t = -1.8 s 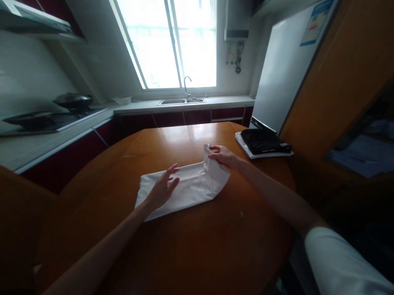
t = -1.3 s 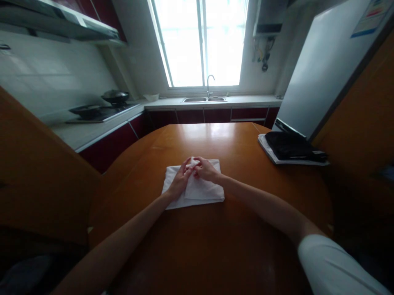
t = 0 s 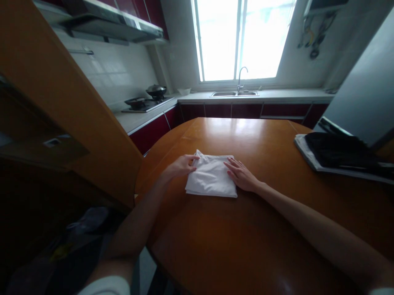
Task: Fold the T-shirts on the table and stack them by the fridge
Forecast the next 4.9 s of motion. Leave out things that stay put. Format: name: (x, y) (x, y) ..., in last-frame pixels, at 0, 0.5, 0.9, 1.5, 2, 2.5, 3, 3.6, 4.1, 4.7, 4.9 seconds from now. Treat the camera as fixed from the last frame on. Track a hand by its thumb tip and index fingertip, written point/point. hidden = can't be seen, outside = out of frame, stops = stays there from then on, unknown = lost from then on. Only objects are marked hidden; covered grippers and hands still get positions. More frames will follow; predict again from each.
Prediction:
white T-shirt: (211, 176) (212, 177) (212, 177) (208, 173) (208, 174) (209, 174) (228, 160) (383, 135) (348, 148) stops
left hand: (196, 169)/(200, 160) (210, 167)/(209, 158) (211, 167)/(210, 158) (206, 159)/(203, 153) unknown
right hand: (227, 172)/(223, 163) (223, 183)/(217, 170) (223, 182)/(217, 168) (214, 200)/(207, 184) (221, 178)/(218, 172) (228, 165)/(231, 154) (258, 147)/(255, 146) outside (363, 121)/(366, 118) (275, 130)/(273, 123) (249, 151)/(248, 145)

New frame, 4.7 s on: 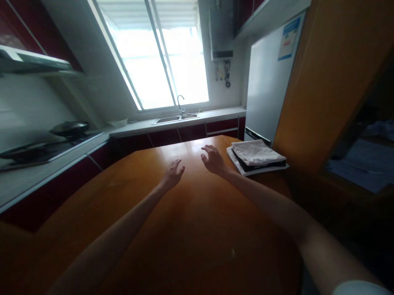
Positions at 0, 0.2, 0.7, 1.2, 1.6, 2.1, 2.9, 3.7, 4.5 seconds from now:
white T-shirt: (257, 152) (257, 152) (257, 152) (257, 152) (257, 152) (257, 152) (239, 159) (181, 213) (114, 234)
left hand: (183, 167)/(181, 160) (179, 189)/(176, 178) (182, 206)/(183, 192) (182, 206)/(184, 192) (182, 206)/(183, 193) (180, 206)/(182, 193) (174, 199)/(175, 186) (170, 195)/(174, 195) (143, 169)/(139, 173)
right hand: (202, 155)/(200, 149) (188, 182)/(187, 174) (182, 204)/(182, 192) (181, 204)/(182, 193) (182, 204)/(183, 193) (208, 170)/(206, 166) (218, 167)/(218, 171) (207, 194)/(204, 190) (189, 211)/(189, 216)

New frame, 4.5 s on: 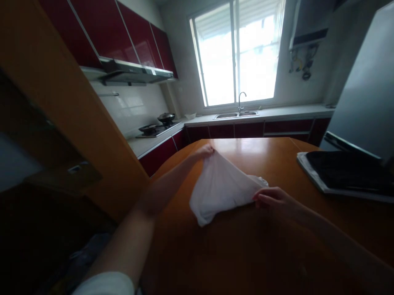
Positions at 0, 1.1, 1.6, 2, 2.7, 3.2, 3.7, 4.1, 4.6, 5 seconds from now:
white T-shirt: (220, 187) (187, 164) (177, 164) (161, 192) stops
black T-shirt with yellow and white print: (348, 170) (348, 170) (363, 167) (240, 211) (227, 195) (179, 109) (182, 165) (177, 170) stops
black T-shirt with pale stripes: hidden hidden hidden (356, 173) (356, 173) (356, 173) (356, 173) (359, 170) (245, 217) (232, 221)
left hand: (217, 151)/(214, 154) (189, 170)/(188, 169) (184, 171)/(184, 168) (226, 177)/(226, 174) (216, 158)/(215, 161) (152, 80)/(150, 83) (176, 178)/(173, 180) (222, 182)/(223, 185) (224, 177)/(227, 174) (225, 206)/(229, 200)
right hand: (258, 198)/(254, 203) (284, 174)/(280, 175) (331, 165)/(329, 167) (253, 199)/(249, 198) (269, 183)/(268, 188) (268, 186)/(268, 191) (291, 171)/(288, 172) (336, 169)/(335, 172) (249, 207)/(244, 209) (257, 204)/(253, 203)

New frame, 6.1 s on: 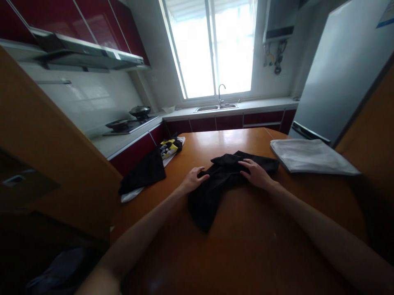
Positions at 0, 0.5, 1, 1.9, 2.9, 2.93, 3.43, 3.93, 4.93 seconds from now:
black T-shirt with pale stripes: (225, 179) (236, 174) (202, 165) (164, 155) (171, 149) stops
white T-shirt: (311, 157) (311, 157) (311, 157) (311, 157) (318, 151) (318, 151) (223, 193) (222, 201) (195, 119)
left hand: (209, 176)/(206, 170) (196, 175)/(192, 174) unknown
right hand: (243, 170)/(241, 164) (289, 150)/(292, 149) (273, 156)/(273, 155) (260, 162)/(259, 161) (295, 151)/(292, 153) (292, 149)/(289, 152) (243, 172)/(238, 173) (247, 177)/(246, 174) (189, 84)/(189, 86)

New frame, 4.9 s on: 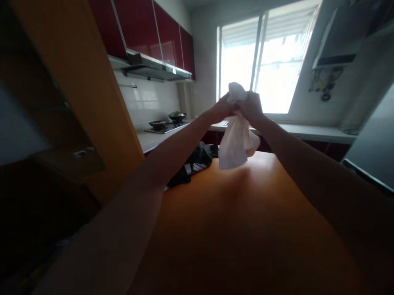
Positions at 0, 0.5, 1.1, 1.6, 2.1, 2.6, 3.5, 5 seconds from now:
white T-shirt: (237, 135) (193, 149) (195, 164) (193, 168) stops
dark gray T-shirt: hidden hidden (371, 213) (320, 242) (311, 257) (322, 268) (377, 271) (262, 194)
right hand: (241, 101)/(239, 103) (263, 152)/(259, 149) (367, 215)/(371, 213) (311, 236)/(312, 244) (313, 223)/(305, 214) (312, 231)/(307, 215) outside (281, 185)/(281, 179)

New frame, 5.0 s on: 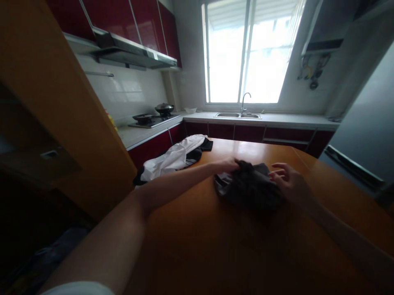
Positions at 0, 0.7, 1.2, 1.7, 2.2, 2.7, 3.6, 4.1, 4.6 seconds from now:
dark gray T-shirt: (249, 187) (205, 169) (178, 158) (178, 158) (178, 158) (178, 158) (178, 158) (181, 158) (187, 161)
right hand: (268, 176)/(269, 170) (259, 203)/(256, 203) (257, 185)/(257, 179) (251, 188)/(255, 181) stops

